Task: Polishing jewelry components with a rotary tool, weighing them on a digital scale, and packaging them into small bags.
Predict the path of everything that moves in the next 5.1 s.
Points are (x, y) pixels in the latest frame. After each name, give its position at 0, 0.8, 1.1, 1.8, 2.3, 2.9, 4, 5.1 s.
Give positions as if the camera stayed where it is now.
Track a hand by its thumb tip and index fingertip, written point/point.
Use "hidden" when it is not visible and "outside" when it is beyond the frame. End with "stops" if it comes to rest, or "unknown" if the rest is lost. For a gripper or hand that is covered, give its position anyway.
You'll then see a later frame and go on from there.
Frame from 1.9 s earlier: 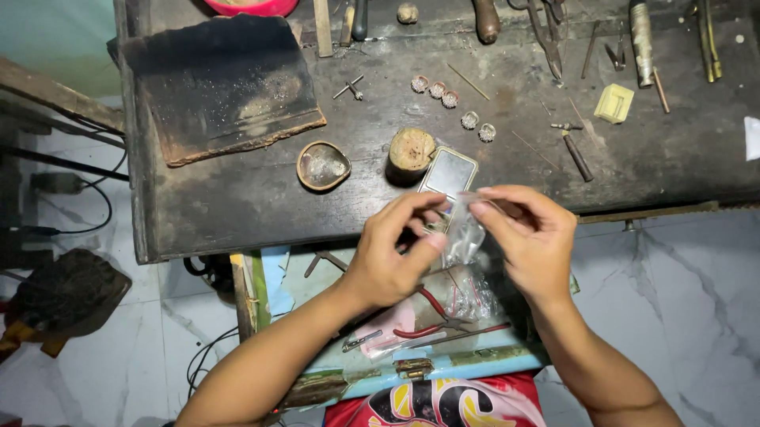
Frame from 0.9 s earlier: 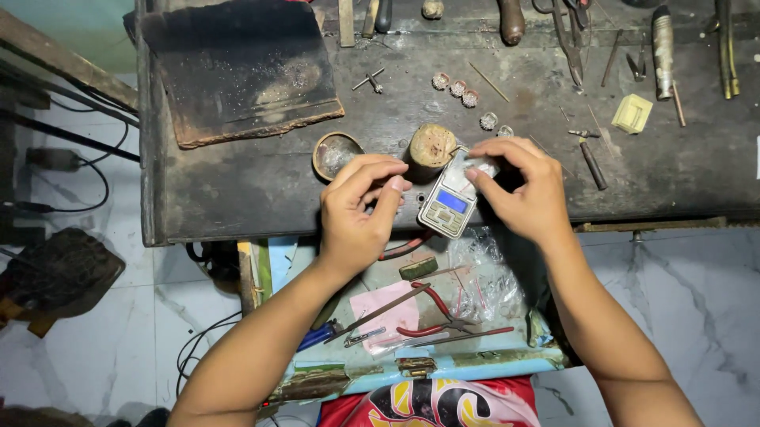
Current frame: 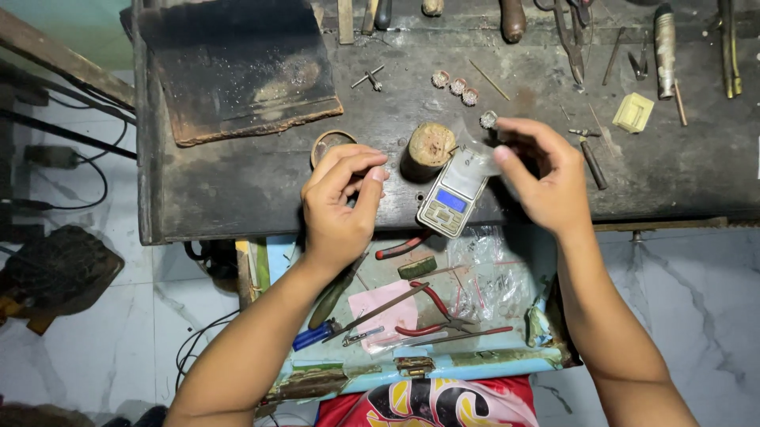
small clear zip bag: (475, 164) (475, 164) (475, 164) (475, 164) (475, 164) (475, 164) (477, 177) (553, 164)
left hand: (375, 168)/(383, 159) (373, 166)/(381, 158) (357, 162)/(368, 157) (338, 154)/(347, 149) (334, 152)/(345, 148) (326, 149)/(337, 145) (370, 186)/(322, 108) (359, 166)/(329, 117)
right hand: (496, 148)/(500, 125) (529, 161)/(523, 147) (550, 158)/(545, 142) (556, 151)/(548, 135) (550, 154)/(541, 136) (543, 154)/(535, 138) (469, 155)/(467, 123) (583, 134)/(593, 125)

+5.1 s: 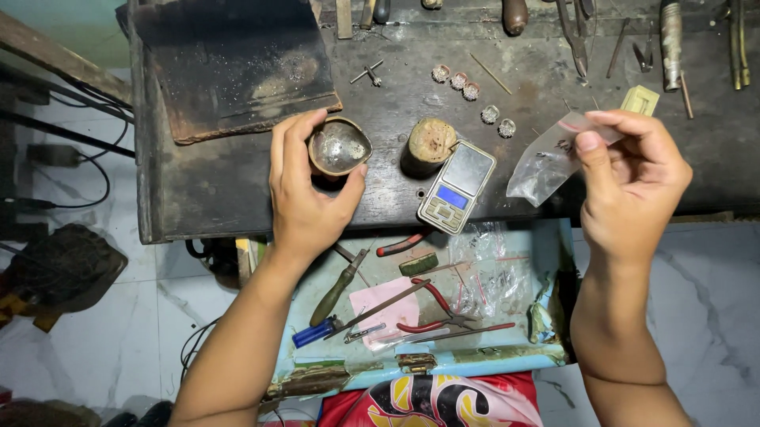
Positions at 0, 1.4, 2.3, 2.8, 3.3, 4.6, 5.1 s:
small clear zip bag: (552, 160) (462, 244) (442, 233) hidden hidden hidden (436, 253)
small brown bowl: (338, 147) (423, 224) (438, 216) (445, 224) (443, 228) (445, 232) (440, 224)
left hand: (356, 163)/(324, 114) (433, 247)/(418, 193) (422, 240)/(445, 213) (422, 263)/(451, 232) (421, 260)/(452, 235) (424, 260)/(454, 238) (413, 244)/(439, 221)
right hand: (584, 128)/(595, 119) (445, 235)/(450, 204) (435, 246)/(474, 180) (440, 245)/(462, 191) (439, 241)/(465, 204) (445, 241)/(477, 201) (439, 250)/(476, 200)

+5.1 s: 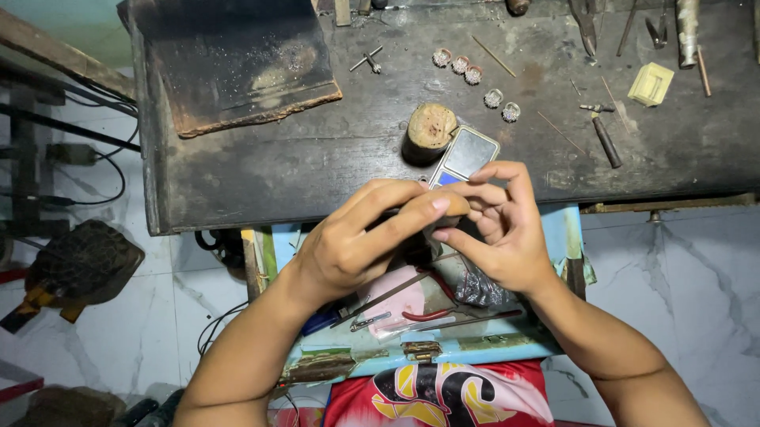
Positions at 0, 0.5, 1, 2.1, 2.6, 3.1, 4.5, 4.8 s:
small clear zip bag: (437, 241) (440, 231) (435, 238) (424, 259) (450, 241) (535, 169) (405, 164) (406, 168)
small brown bowl: (435, 209) (430, 201) (436, 205) outside outside outside stops
left hand: (411, 231)/(436, 206) (418, 227)/(422, 181) (413, 220)/(433, 194) outside outside (488, 82)/(495, 74) (417, 171)/(415, 161) (418, 176)/(414, 160)
right hand: (440, 237)/(477, 186) (441, 232)/(480, 182) (439, 230)/(458, 196) (425, 280)/(410, 236) (461, 258)/(452, 221) (578, 153)/(589, 105) (449, 166)/(451, 163) (443, 181)/(463, 105)

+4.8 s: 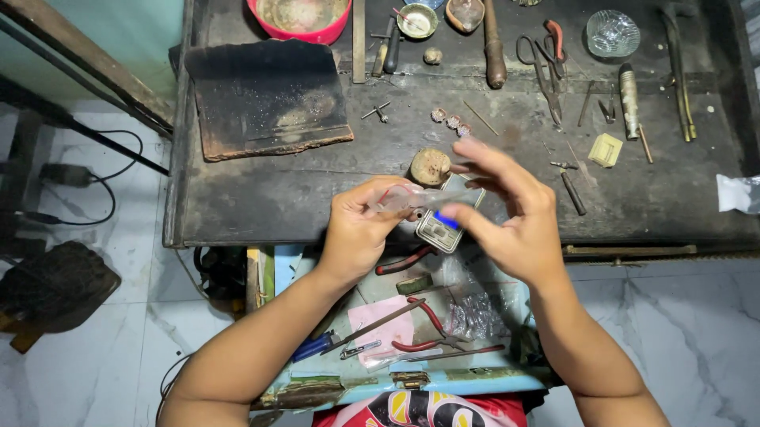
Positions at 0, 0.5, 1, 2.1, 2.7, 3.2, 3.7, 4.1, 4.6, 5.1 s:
small clear zip bag: (407, 199) (418, 201) (429, 199) (469, 223) (469, 191) (463, 190) stops
left hand: (417, 207)/(415, 192) (423, 208)/(424, 198) (426, 208)/(427, 204) (456, 232)/(459, 225) (410, 192)/(411, 178) (404, 187)/(405, 174) (402, 184)/(403, 172) stops
right hand: (440, 209)/(458, 150) (447, 213)/(454, 188) (454, 214)/(452, 211) (472, 224)/(473, 216) (471, 185)/(477, 170) (475, 164)/(481, 140) (487, 169)/(495, 147) (478, 173)/(483, 151) (471, 175)/(474, 151) (464, 177)/(464, 155)

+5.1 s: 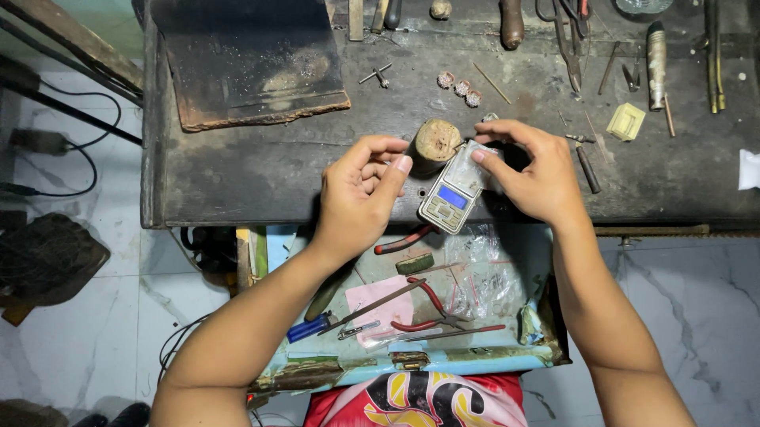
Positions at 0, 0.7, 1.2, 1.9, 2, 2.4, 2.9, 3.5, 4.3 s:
small clear zip bag: (471, 164) (446, 200) (412, 159) (432, 190) (436, 193) (442, 196) (432, 187) (418, 176) (392, 145)
digital pocket scale: (455, 191) (455, 191) (460, 189) (473, 216) (474, 220) (488, 221) (526, 220) (609, 52) outside
left hand: (403, 160)/(406, 147) (441, 208)/(449, 201) (409, 170)/(407, 159) (436, 195)/(433, 187) (439, 201)/(436, 192) (442, 206)/(440, 197) (430, 197)/(428, 191) (418, 189)/(412, 177) (392, 152)/(384, 147)
right hand: (474, 153)/(475, 127) (447, 204)/(451, 169) (451, 214)/(500, 178) (463, 252)/(485, 221) (461, 254)/(488, 224) (478, 257)/(499, 208) (538, 242)/(542, 204) (576, 59)/(656, 25) outside

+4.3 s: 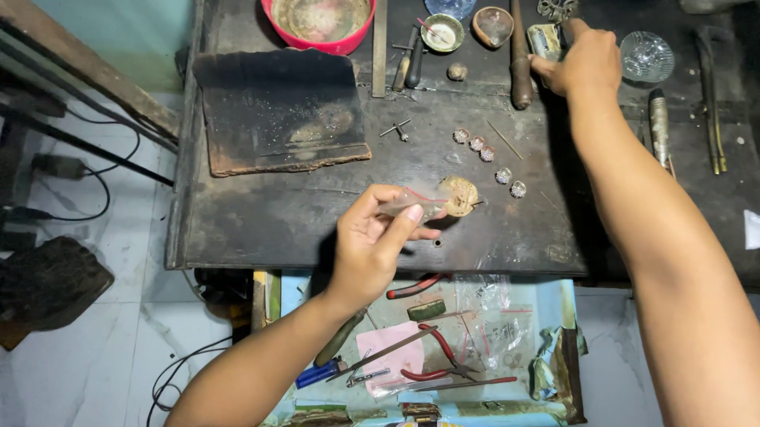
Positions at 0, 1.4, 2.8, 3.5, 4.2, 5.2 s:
small clear zip bag: (416, 204) (478, 237) (394, 144) (402, 149) (409, 234) (395, 248)
small brown bowl: (493, 26) (493, 26) (491, 27) (490, 245) (426, 254) (421, 249)
digital pocket scale: (546, 47) (582, 80) stops
left hand: (417, 213)/(409, 207) (444, 240)/(446, 229) (380, 172)/(382, 173) (388, 179)/(388, 172) (383, 249)/(389, 247) (370, 260)/(378, 257)
right hand: (530, 60)/(566, 24) (523, 228)/(534, 212) (476, 46)/outside (478, 272)/(513, 202) (423, 278)/(456, 224) (436, 255)/(443, 236)

